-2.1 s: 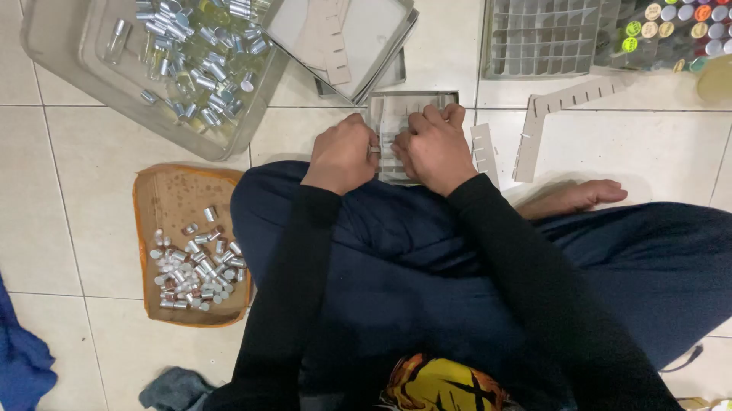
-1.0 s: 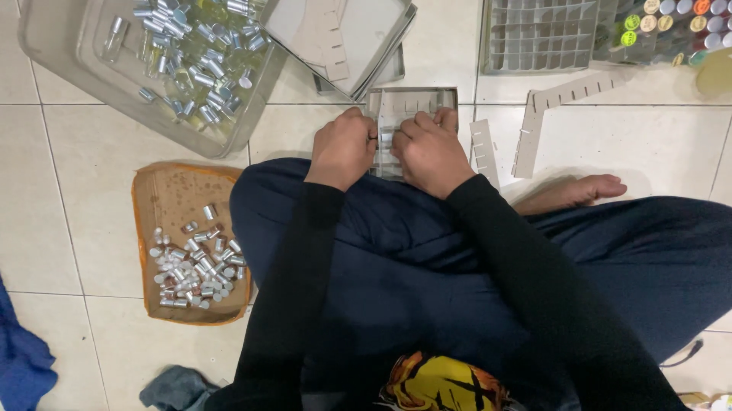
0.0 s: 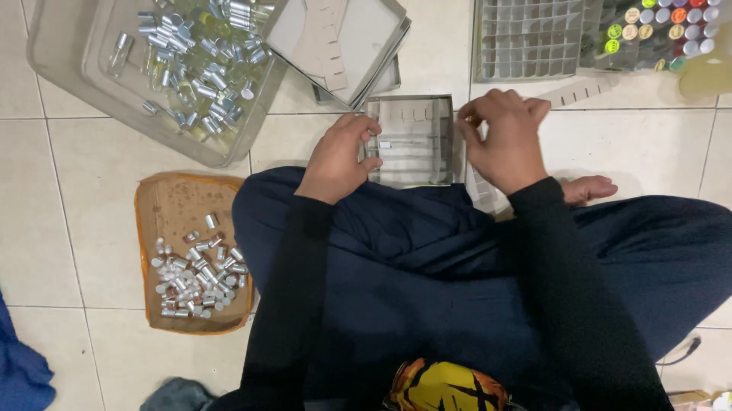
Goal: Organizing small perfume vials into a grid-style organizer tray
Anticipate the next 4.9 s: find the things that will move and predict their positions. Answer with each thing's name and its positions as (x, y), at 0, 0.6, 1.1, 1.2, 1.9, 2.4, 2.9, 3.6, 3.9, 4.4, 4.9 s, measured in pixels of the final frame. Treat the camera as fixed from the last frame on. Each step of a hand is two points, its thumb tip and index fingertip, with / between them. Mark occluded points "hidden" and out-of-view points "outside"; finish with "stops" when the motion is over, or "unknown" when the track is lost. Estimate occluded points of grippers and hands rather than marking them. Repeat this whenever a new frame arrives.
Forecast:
slotted cardboard divider strip: (412, 113) hidden hidden hidden hidden hidden (394, 109) (394, 107) (399, 104) (411, 102) (441, 64)
slotted cardboard divider strip: (376, 142) (374, 126) (375, 123) hidden hidden hidden hidden hidden hidden hidden hidden
left hand: (378, 159)/(377, 134) (381, 126)/(367, 140) (379, 132)/(373, 138) stops
right hand: (462, 125)/(463, 122) (403, 111)/(417, 112) (421, 113)/(422, 108) (414, 115)/(424, 107) (410, 110)/(420, 112) (399, 128)/(408, 112) (404, 112)/(414, 115) (406, 104)/(411, 104) (408, 100)/(411, 101) (407, 91)/(411, 98) (445, 62)/(447, 70)

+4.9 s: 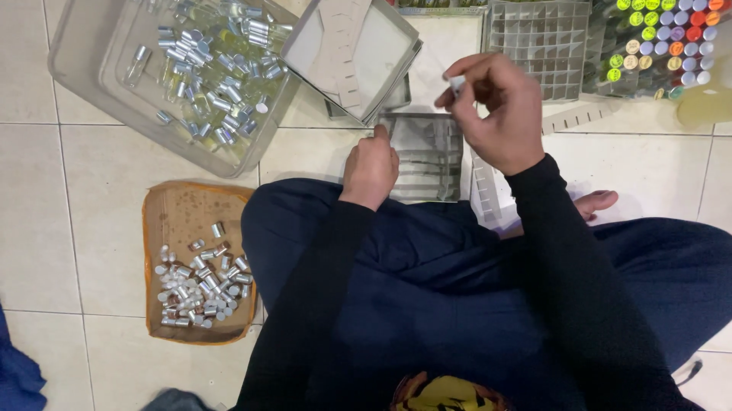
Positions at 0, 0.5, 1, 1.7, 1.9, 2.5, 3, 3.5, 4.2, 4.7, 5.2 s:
slotted cardboard divider strip: (456, 87) (416, 140) (401, 140) (398, 144) (397, 146) (397, 148) (395, 153) (395, 151) (398, 145) (433, 149) (443, 153)
left hand: (387, 151)/(382, 141) (389, 151)/(378, 141) (386, 151)/(376, 142) (383, 157)/(374, 144) (383, 162)/(373, 142) (383, 165)/(376, 129) (383, 166)/(379, 135) (378, 162)/(380, 131) (379, 157)/(374, 131) (385, 152)/(375, 130) (438, 157)/(434, 136)
right hand: (459, 85)/(462, 93) (426, 147)/(425, 142) (415, 140)/(416, 138) (408, 140)/(413, 143) (407, 142)/(414, 146) (405, 139)/(414, 146) (400, 149)/(409, 154) (399, 143)/(410, 150) (399, 157)/(409, 143) (446, 126)/(439, 112) (451, 130)/(447, 126)

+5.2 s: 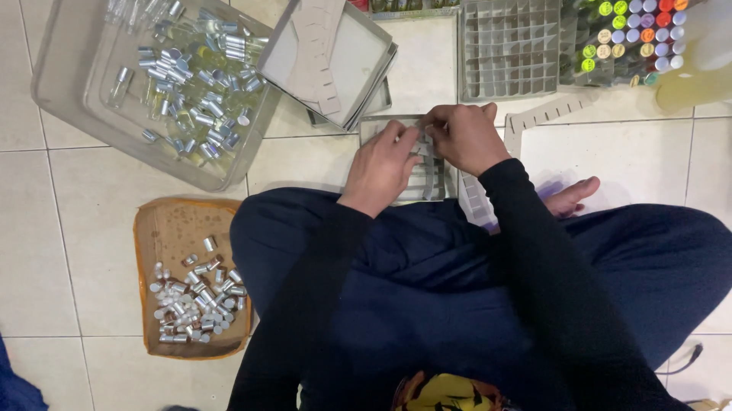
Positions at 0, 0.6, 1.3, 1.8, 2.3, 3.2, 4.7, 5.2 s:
left hand: (421, 158)/(415, 137) (418, 140)/(412, 141) (412, 136)/(413, 133) (415, 139)/(414, 147) (413, 140)/(409, 150) (417, 149)/(410, 151) stops
right hand: (433, 131)/(428, 127) (437, 123)/(430, 121) (437, 149)/(438, 119) (437, 147)/(439, 121) (436, 147)/(441, 125) (438, 149)/(441, 127) (431, 146)/(433, 129) (429, 149)/(429, 129)

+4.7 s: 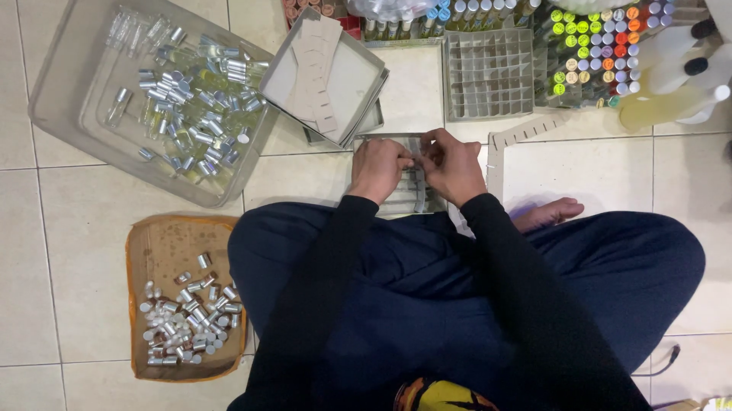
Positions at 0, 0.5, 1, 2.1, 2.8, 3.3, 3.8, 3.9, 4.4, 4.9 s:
left hand: (407, 159)/(411, 161) (408, 160)/(410, 160) (407, 161)/(410, 159) (407, 161)/(408, 161) (407, 159)/(406, 162) (406, 159)/(406, 162) (408, 161)/(408, 160) (407, 161)/(408, 159) (391, 171)/(395, 160) (373, 188)/(375, 163)
right hand: (421, 161)/(423, 146) (419, 164)/(418, 145) (424, 160)/(417, 137) (425, 166)/(422, 152) (413, 168)/(421, 157) (424, 171)/(425, 174) (424, 171)/(426, 173) (421, 174)/(427, 170) (423, 207)/(427, 207) (420, 195)/(426, 204)

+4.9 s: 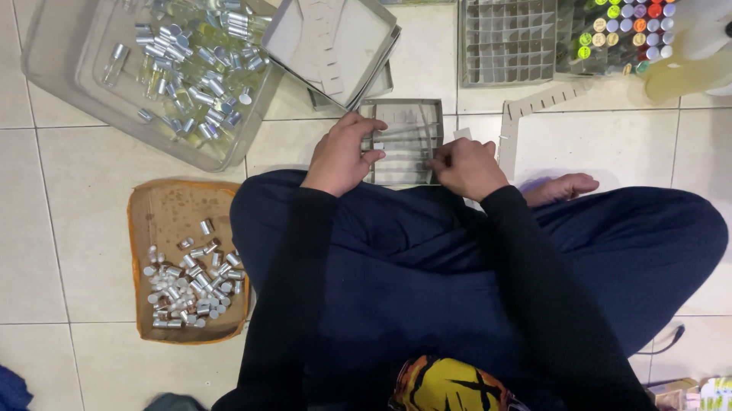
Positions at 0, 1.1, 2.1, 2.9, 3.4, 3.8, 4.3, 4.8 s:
left hand: (382, 155)/(384, 129) (411, 171)/(408, 167) (412, 152)/(403, 164) (413, 146)/(409, 151) stops
right hand: (430, 164)/(436, 175) (440, 161)/(441, 173) (436, 162)/(442, 174) (434, 162)/(439, 173) (430, 149)/(443, 163) stops

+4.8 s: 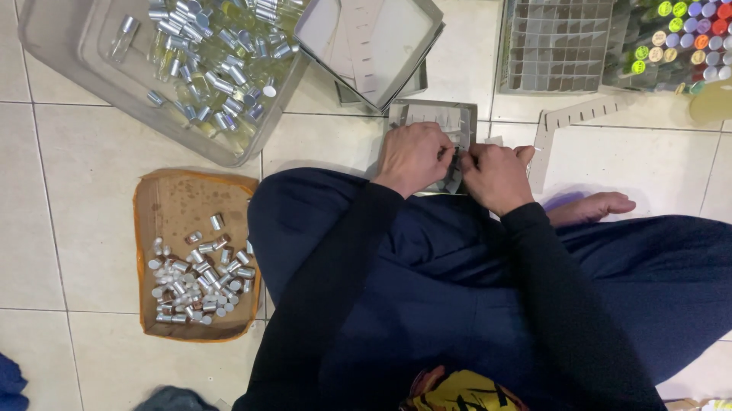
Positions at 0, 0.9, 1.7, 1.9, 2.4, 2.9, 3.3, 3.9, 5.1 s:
left hand: (447, 149)/(439, 160) (451, 134)/(450, 139) (453, 131)/(445, 144) (453, 132)/(451, 137) (449, 168)/(451, 155) (444, 182)/(439, 174) (439, 174)/(433, 177) (440, 172)/(431, 177) (392, 123)/(394, 134)
right hand: (461, 156)/(472, 172) (462, 158)/(470, 171) (462, 155)/(469, 172) (463, 155)/(470, 170) (466, 158)/(476, 170) (460, 180)/(466, 184) (461, 179)/(465, 186) (456, 184)/(462, 191) (419, 142)/(430, 133)

